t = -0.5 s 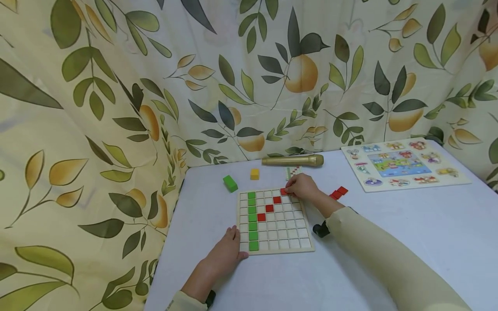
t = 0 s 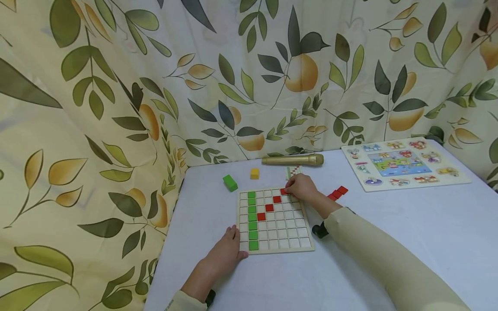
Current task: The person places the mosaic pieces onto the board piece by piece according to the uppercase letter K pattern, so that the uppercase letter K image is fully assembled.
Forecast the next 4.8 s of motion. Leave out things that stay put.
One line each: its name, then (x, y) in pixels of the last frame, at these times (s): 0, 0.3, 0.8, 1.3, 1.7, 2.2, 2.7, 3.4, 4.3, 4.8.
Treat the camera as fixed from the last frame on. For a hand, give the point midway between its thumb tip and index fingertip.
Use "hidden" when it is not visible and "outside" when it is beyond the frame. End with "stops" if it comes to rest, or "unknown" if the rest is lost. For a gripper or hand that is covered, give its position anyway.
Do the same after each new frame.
red square mosaic tile: (342, 190) (342, 190) (342, 190) (342, 190) (342, 190) (342, 190) (342, 189) (326, 191) (297, 206) (281, 215)
right hand: (294, 190) (295, 189) (308, 185) (335, 185) (347, 187) (351, 190) (349, 189) (336, 190) (308, 204) (292, 213)

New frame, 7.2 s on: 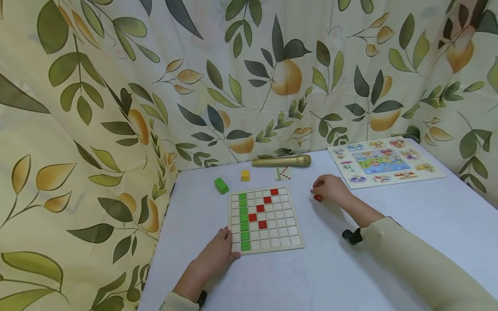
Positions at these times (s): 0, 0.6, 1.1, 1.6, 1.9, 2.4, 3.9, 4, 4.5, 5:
red square mosaic tile: hidden (324, 193) (323, 192) (306, 200) (296, 211) (286, 222) (273, 232) stops
right hand: (320, 191) (332, 193) (332, 191) (314, 198) (305, 208) (295, 219) (282, 230) (282, 231) (283, 231) (285, 226)

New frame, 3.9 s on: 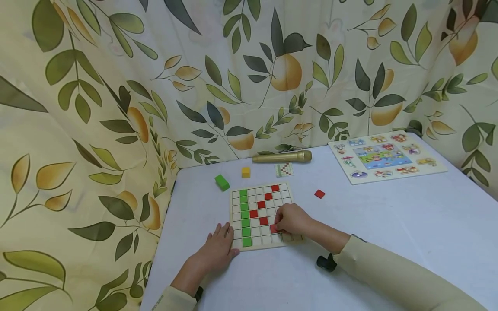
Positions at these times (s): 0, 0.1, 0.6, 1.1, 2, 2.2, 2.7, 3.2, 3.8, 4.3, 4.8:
red square mosaic tile: (319, 194) (319, 194) (319, 194) (319, 194) (319, 194) (319, 194) (318, 193) (316, 197) (303, 207) (295, 218) (290, 232)
right hand: (283, 227) (283, 227) (284, 227) (286, 222) (320, 194) (324, 193) (326, 194) (323, 196) (312, 205) (304, 216) (299, 229)

